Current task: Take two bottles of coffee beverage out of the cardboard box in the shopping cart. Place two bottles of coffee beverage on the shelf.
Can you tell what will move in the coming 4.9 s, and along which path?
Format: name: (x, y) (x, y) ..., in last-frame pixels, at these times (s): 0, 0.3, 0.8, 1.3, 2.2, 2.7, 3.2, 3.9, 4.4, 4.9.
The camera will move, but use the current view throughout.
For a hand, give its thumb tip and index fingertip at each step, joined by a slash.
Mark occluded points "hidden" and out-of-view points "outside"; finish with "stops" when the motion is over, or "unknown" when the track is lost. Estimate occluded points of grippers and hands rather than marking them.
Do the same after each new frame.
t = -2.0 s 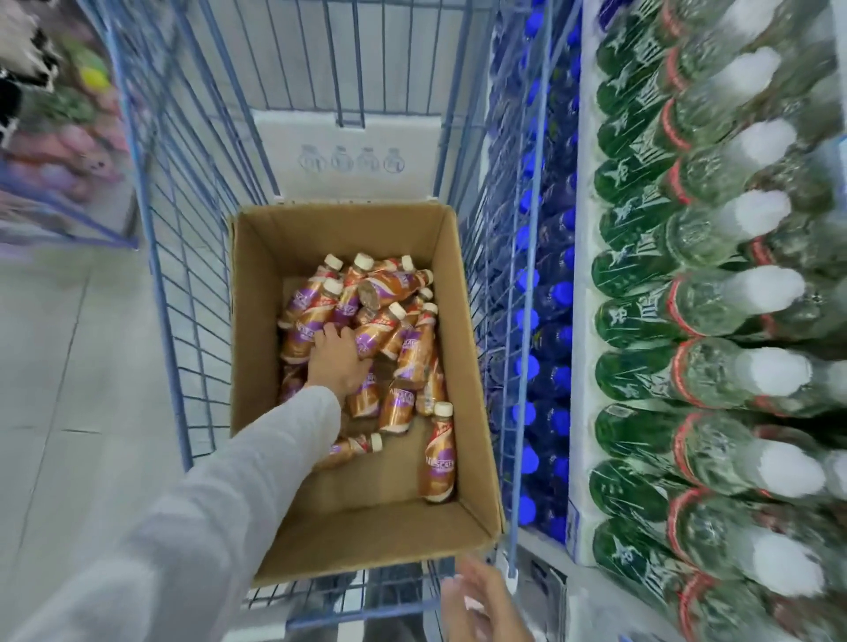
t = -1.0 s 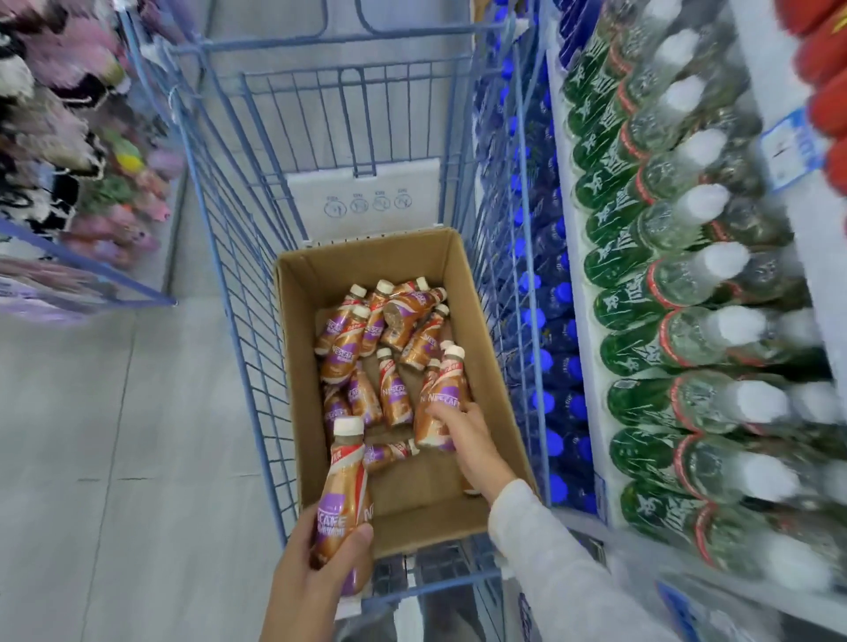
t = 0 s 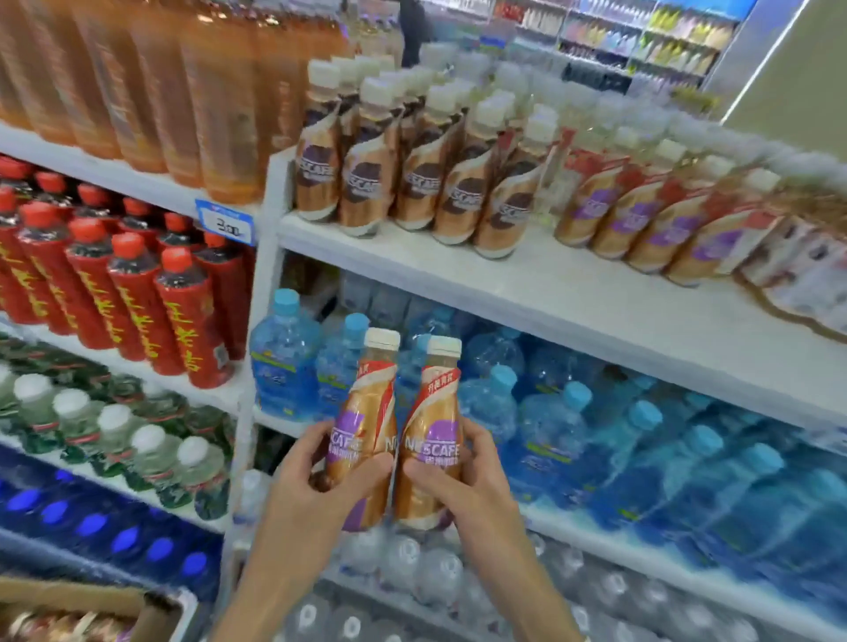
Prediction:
purple-label Nescafe coffee bottle: (364, 430) (635, 438) outside (799, 289) (788, 285) (618, 215) (606, 213) (605, 202) (606, 200) (639, 204)
purple-label Nescafe coffee bottle: (430, 434) (659, 438) outside (841, 313) (829, 303) (777, 250) (770, 246) (772, 245) (771, 246) (835, 253)
left hand: (396, 467)/(371, 438) (623, 464)/(576, 431) outside/(809, 293) (796, 332)/(745, 280) (766, 337)/(721, 288) (605, 265)/(575, 228) (594, 261)/(560, 223) (597, 245)/(564, 210) (599, 249)/(560, 211) (616, 300)/(590, 271)
right hand: (405, 474)/(433, 427) (652, 476)/(651, 417) (830, 346)/outside (782, 344)/(843, 316) (777, 337)/(824, 310) (742, 280)/(772, 263) (739, 273)/(768, 257) (738, 272)/(769, 256) (737, 272)/(775, 253) (772, 349)/(779, 326)

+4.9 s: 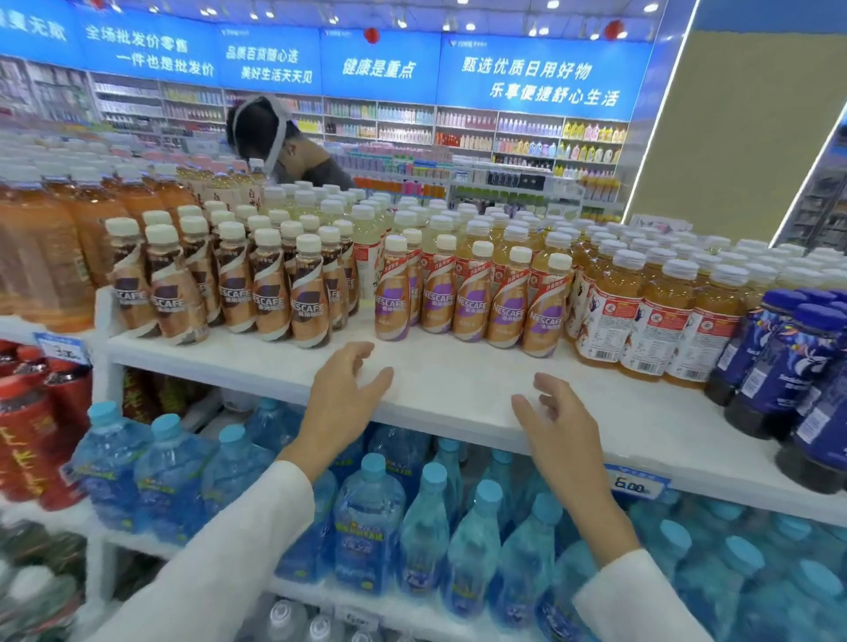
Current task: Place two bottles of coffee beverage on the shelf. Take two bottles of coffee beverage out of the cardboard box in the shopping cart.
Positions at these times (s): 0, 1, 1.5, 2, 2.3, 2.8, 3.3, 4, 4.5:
left hand: (387, 371)/(372, 348) outside outside outside outside outside outside outside outside
right hand: (519, 396)/(535, 373) outside outside outside outside outside outside outside outside

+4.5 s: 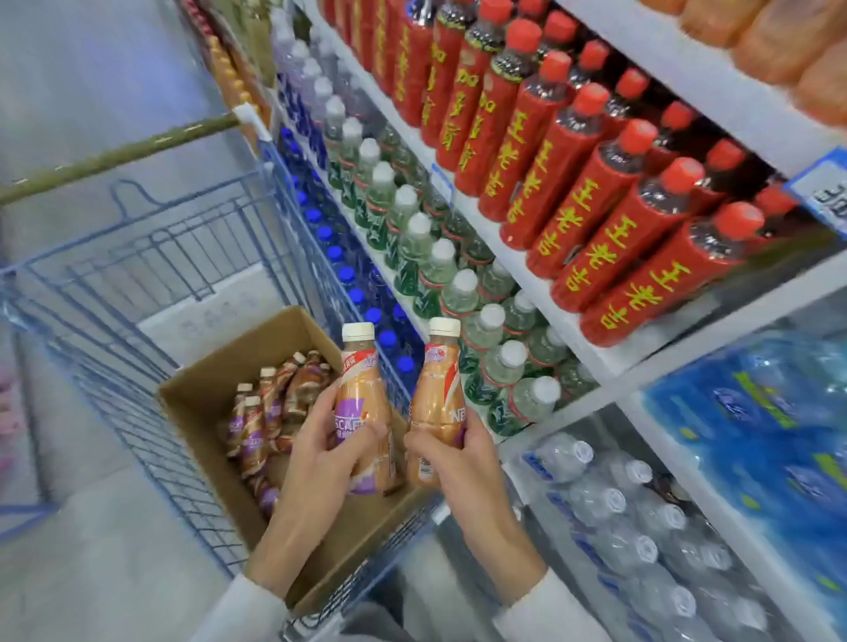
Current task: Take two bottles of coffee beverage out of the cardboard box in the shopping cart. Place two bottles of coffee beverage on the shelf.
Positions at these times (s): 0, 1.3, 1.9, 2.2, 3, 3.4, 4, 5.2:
purple-label Nescafe coffee bottle: (363, 408) hidden outside outside outside outside outside outside

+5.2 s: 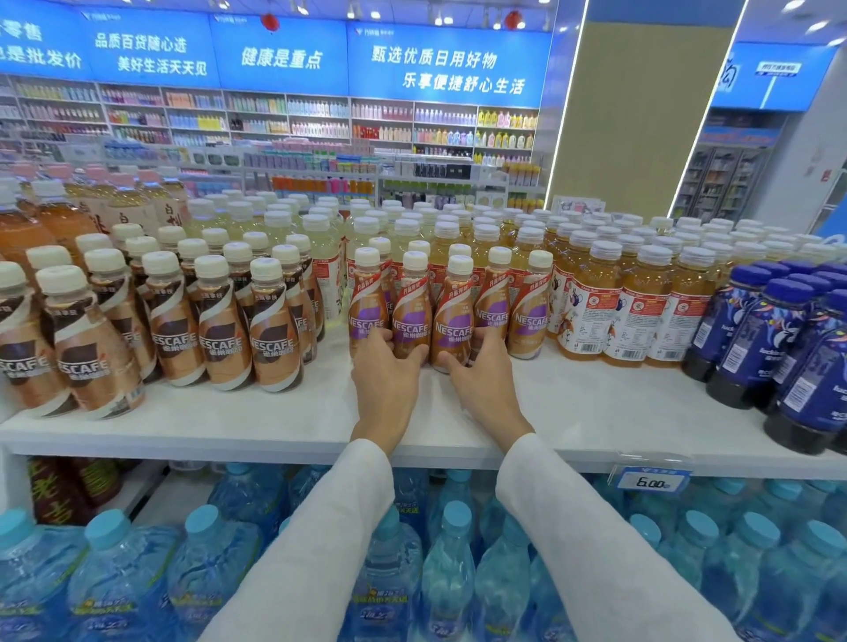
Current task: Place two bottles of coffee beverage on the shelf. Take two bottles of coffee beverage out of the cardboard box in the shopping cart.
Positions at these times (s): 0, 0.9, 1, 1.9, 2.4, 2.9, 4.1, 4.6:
left hand: (421, 343)/(393, 331) (374, 342)/(357, 317) (373, 342)/(357, 317) (228, 615)/(218, 580) outside unknown
right hand: (441, 351)/(465, 330) (444, 351)/(467, 328) (443, 350)/(466, 329) (432, 577)/(424, 529) outside outside outside outside

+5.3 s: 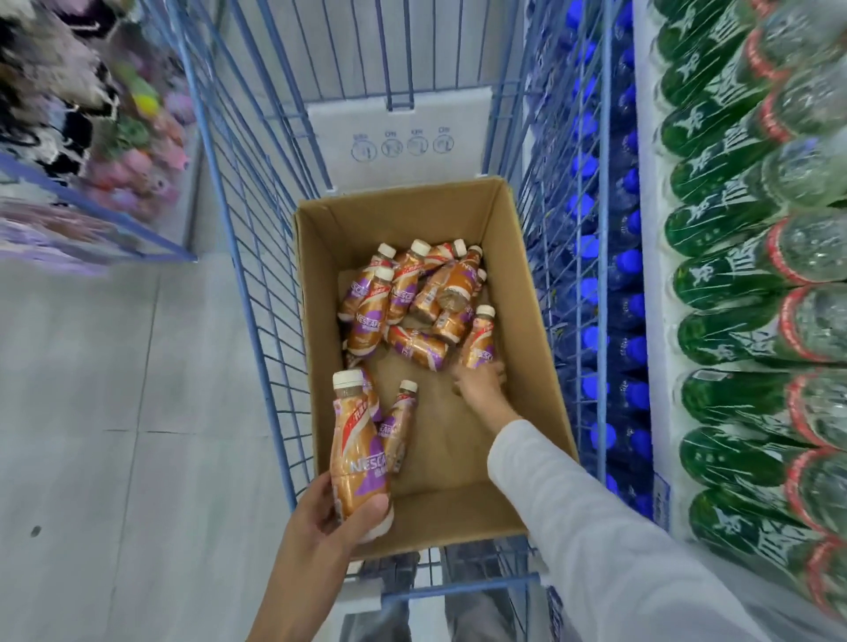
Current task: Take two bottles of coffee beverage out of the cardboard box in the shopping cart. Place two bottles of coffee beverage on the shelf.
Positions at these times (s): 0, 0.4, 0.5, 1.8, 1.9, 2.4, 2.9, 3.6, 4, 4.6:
purple-label Nescafe coffee bottle: (359, 454) (425, 574) outside hidden hidden hidden hidden hidden hidden hidden
purple-label Nescafe coffee bottle: (478, 344) (565, 459) (692, 581) hidden hidden hidden hidden hidden hidden hidden
left hand: (396, 504)/(361, 468) outside/(437, 527) outside/(535, 623) unknown
right hand: (451, 372)/(487, 370) (520, 536)/(566, 494) outside/(671, 597) unknown

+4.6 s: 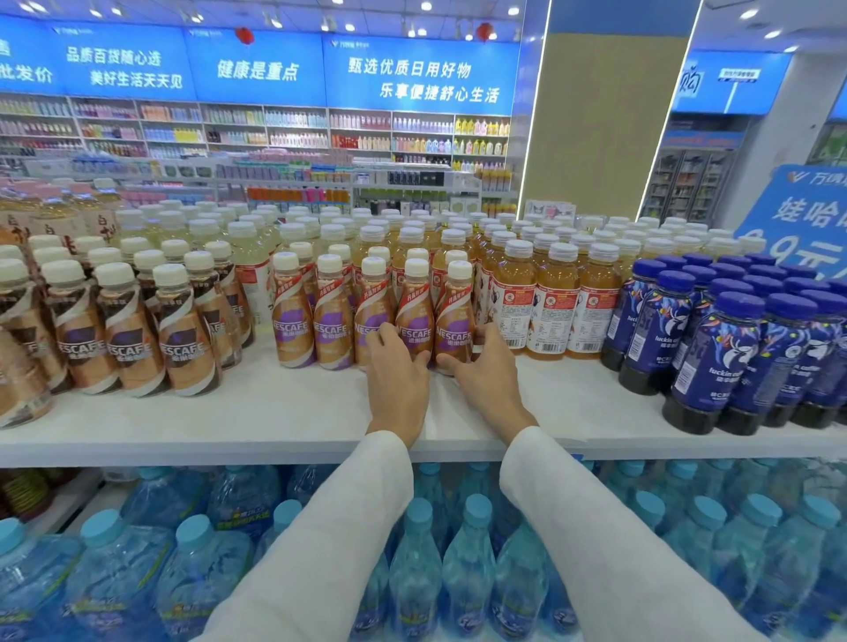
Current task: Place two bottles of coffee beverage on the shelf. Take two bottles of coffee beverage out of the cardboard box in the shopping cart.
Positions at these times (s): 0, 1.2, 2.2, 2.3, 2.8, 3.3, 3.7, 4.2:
left hand: (424, 348)/(396, 327) (394, 421)/(378, 405) outside outside unknown
right hand: (437, 352)/(467, 326) (448, 432)/(455, 400) outside outside outside outside outside outside

